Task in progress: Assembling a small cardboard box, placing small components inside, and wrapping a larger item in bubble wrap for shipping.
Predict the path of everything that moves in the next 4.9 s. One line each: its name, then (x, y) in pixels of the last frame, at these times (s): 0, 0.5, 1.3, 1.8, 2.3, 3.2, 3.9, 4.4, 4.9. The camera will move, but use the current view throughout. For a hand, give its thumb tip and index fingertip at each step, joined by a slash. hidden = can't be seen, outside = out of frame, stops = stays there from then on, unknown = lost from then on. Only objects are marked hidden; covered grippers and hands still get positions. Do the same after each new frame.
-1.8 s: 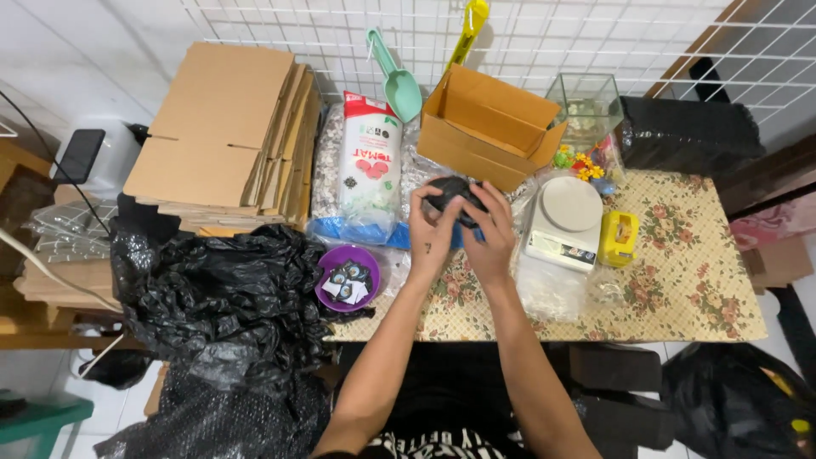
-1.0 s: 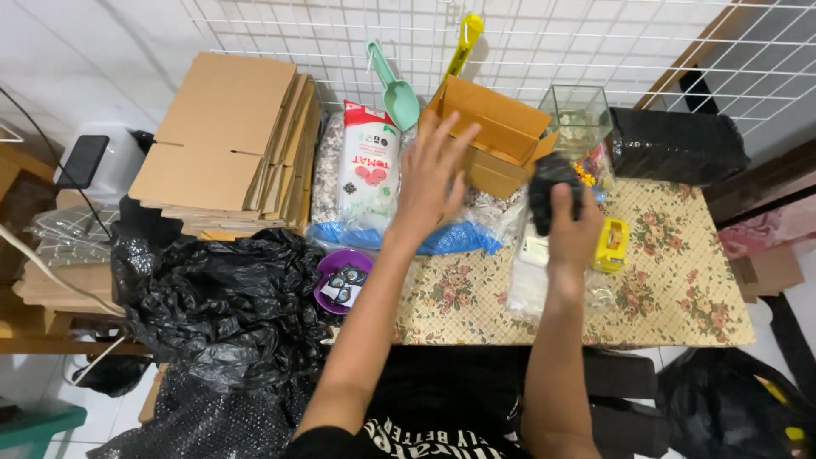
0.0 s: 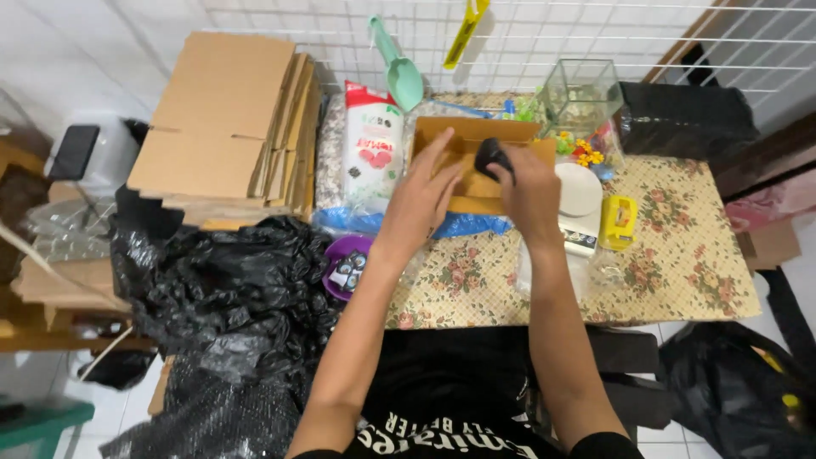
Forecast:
black plastic-wrapped bundle: (493, 158) (485, 162) (458, 173) (455, 175) (455, 176) (464, 174) stops
small round sticker: hidden hidden hidden hidden hidden hidden hidden (366, 238) (447, 201)
left hand: (457, 179)/(460, 169) (463, 209)/(423, 131) (476, 203)/(457, 149) (482, 198)/(455, 159) (479, 201)/(452, 164) (334, 208)/(339, 199) (342, 234)/(341, 230) (341, 217)/(340, 205) (439, 201)/(446, 202)
right hand: (486, 165)/(498, 148) (481, 167)/(488, 153) (449, 175)/(455, 173) (455, 163)/(456, 160) (452, 165)/(457, 168) (364, 247)/(360, 238) (366, 255)/(364, 243) (372, 240)/(372, 234) (454, 197)/(455, 184)

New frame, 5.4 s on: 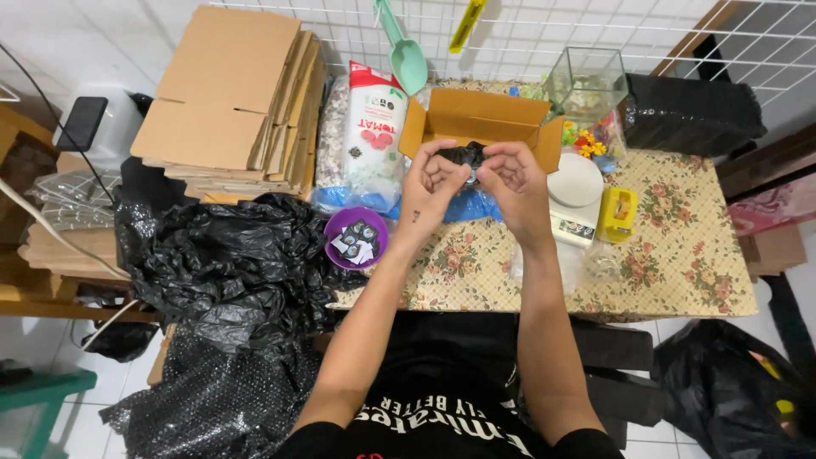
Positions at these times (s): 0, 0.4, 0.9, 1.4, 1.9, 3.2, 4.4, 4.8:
small brown cardboard box: (482, 133) (482, 133) (482, 133) (482, 133) (482, 133) (471, 167) stops
small round sticker: (471, 175) (468, 160) (475, 157) (472, 149) (504, 136) (481, 165) (460, 180) (460, 179)
left hand: (468, 167)/(455, 141) (462, 155)/(450, 134) (470, 164)/(451, 131) (461, 146)/(444, 126) (477, 159)/(473, 142) (458, 175)/(468, 166) (458, 189)/(458, 181) (459, 180)/(460, 177)
right hand: (476, 168)/(487, 149) (479, 161)/(492, 134) (484, 153)/(507, 119) (496, 144)/(510, 122) (515, 138)/(523, 121) (497, 161)/(490, 146) (469, 183)/(471, 168) (491, 156)/(491, 148)

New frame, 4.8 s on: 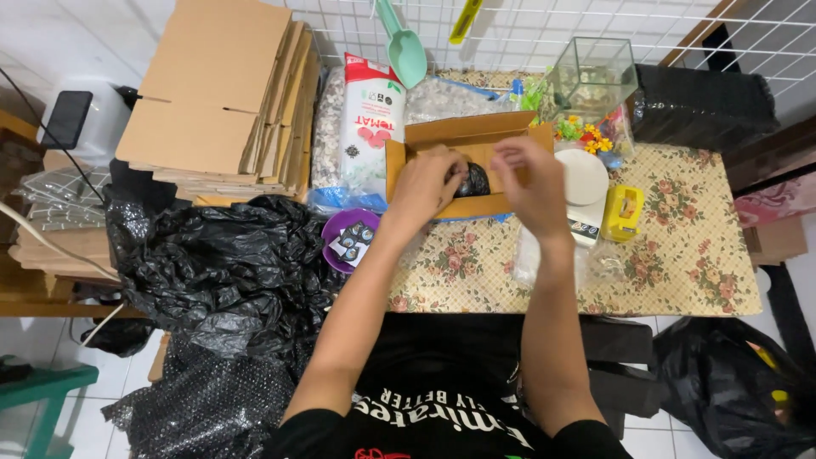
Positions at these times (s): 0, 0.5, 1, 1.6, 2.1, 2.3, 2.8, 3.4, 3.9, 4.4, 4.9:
small brown cardboard box: (469, 166) (469, 155) (466, 152) (475, 153) (472, 162) (472, 163) (471, 164) (472, 164) (468, 166) (472, 162) (470, 135)
left hand: (461, 180)/(461, 178) (417, 173)/(413, 155) (452, 173)/(435, 150) (455, 155)/(478, 105) (471, 166)/(469, 157) (471, 170)/(469, 156) (471, 171)/(465, 158) (487, 189)/(480, 147) (493, 197)/(480, 162) (463, 194)/(444, 150) (462, 161)/(447, 123)
right hand: (494, 157)/(494, 149) (590, 171)/(533, 155) (513, 161)/(514, 158) (507, 156)/(535, 106) (514, 154)/(513, 151) (510, 152)/(514, 152) (501, 149)/(510, 137) (502, 153)/(508, 136) (497, 154)/(527, 136) (501, 148)/(529, 132) (510, 130)/(529, 109)

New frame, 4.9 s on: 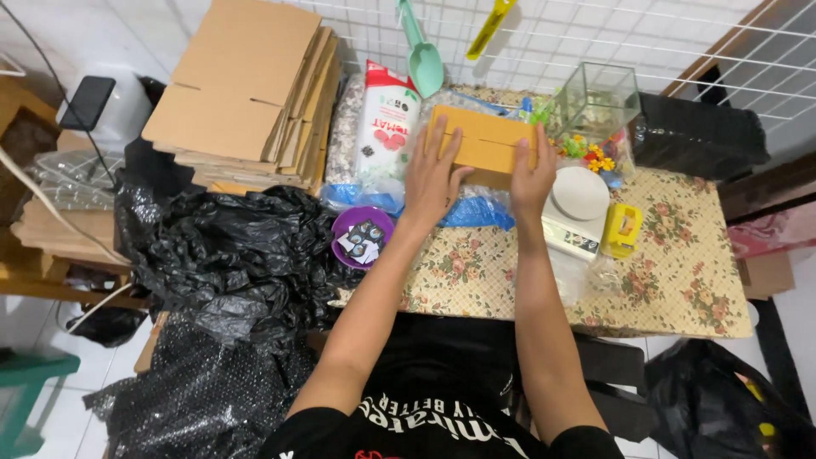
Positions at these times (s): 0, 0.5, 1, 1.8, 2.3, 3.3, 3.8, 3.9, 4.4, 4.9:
left hand: (473, 167)/(462, 130) (519, 186)/(537, 172) (615, 240)/(625, 232) (646, 224)/(656, 217) (639, 227)/(650, 219) (642, 225)/(649, 217) (641, 223)/(648, 217) (641, 225)/(649, 218) (636, 225)/(647, 218) (626, 232)/(649, 219)
right hand: (521, 141)/(540, 123) (585, 178)/(582, 171) (649, 240)/(654, 236) (643, 233)/(647, 238) (648, 240)/(661, 238) (644, 244)/(657, 244) (643, 245)/(659, 245) stops

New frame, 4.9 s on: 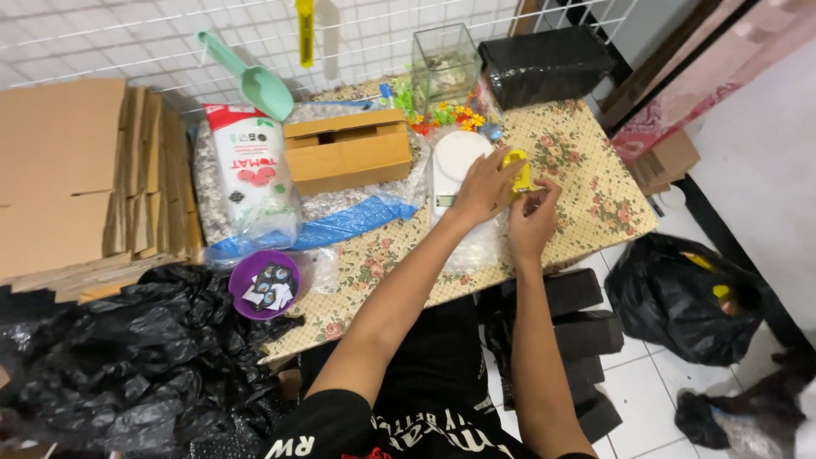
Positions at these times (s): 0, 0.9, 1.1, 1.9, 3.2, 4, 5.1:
strip of clear tape: (529, 193) (439, 186) (384, 183) (372, 192) (359, 183) (355, 138) (346, 124)
left hand: (511, 183)/(526, 163) (424, 190)/(433, 185) (376, 185)/(387, 185) (371, 194)/(371, 190) (345, 196)/(345, 186) (343, 135)/(344, 131) (337, 146)/(333, 114)
right hand: (525, 197)/(536, 182) (466, 184)/(470, 167) (398, 178)/(393, 164) (379, 189)/(382, 171) (373, 177)/(372, 178) (360, 140)/(365, 143) (356, 144)/(363, 130)

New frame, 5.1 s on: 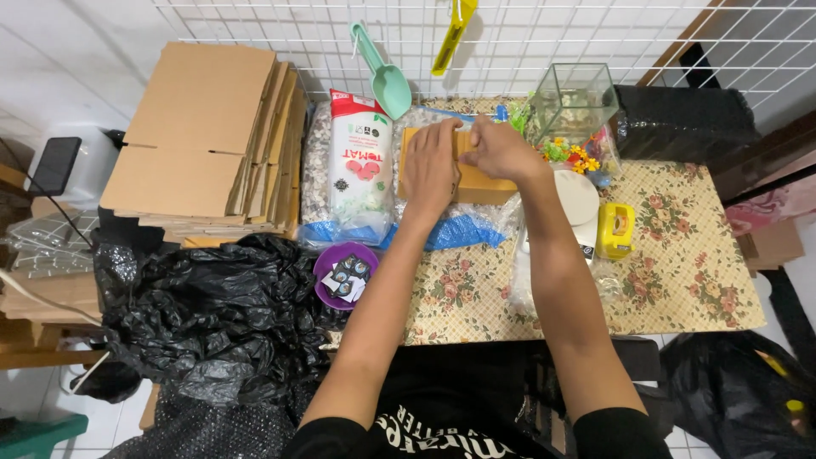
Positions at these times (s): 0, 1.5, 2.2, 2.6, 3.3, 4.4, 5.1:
small brown cardboard box: (459, 166) (464, 168) (472, 171) (464, 168) (466, 165) (464, 163) (535, 201)
left hand: (450, 157)/(458, 127) (450, 150)/(460, 141) (465, 157)/(467, 151) (469, 155)/(465, 158) (466, 151)/(462, 155) (462, 163)/(434, 131) (518, 191)/(504, 165)
right hand: (467, 158)/(476, 146) (487, 167)/(484, 160) (495, 191)/(494, 188) (479, 165)/(476, 154) (476, 165)/(477, 165) (501, 176)/(528, 153) (576, 225)/(609, 205)

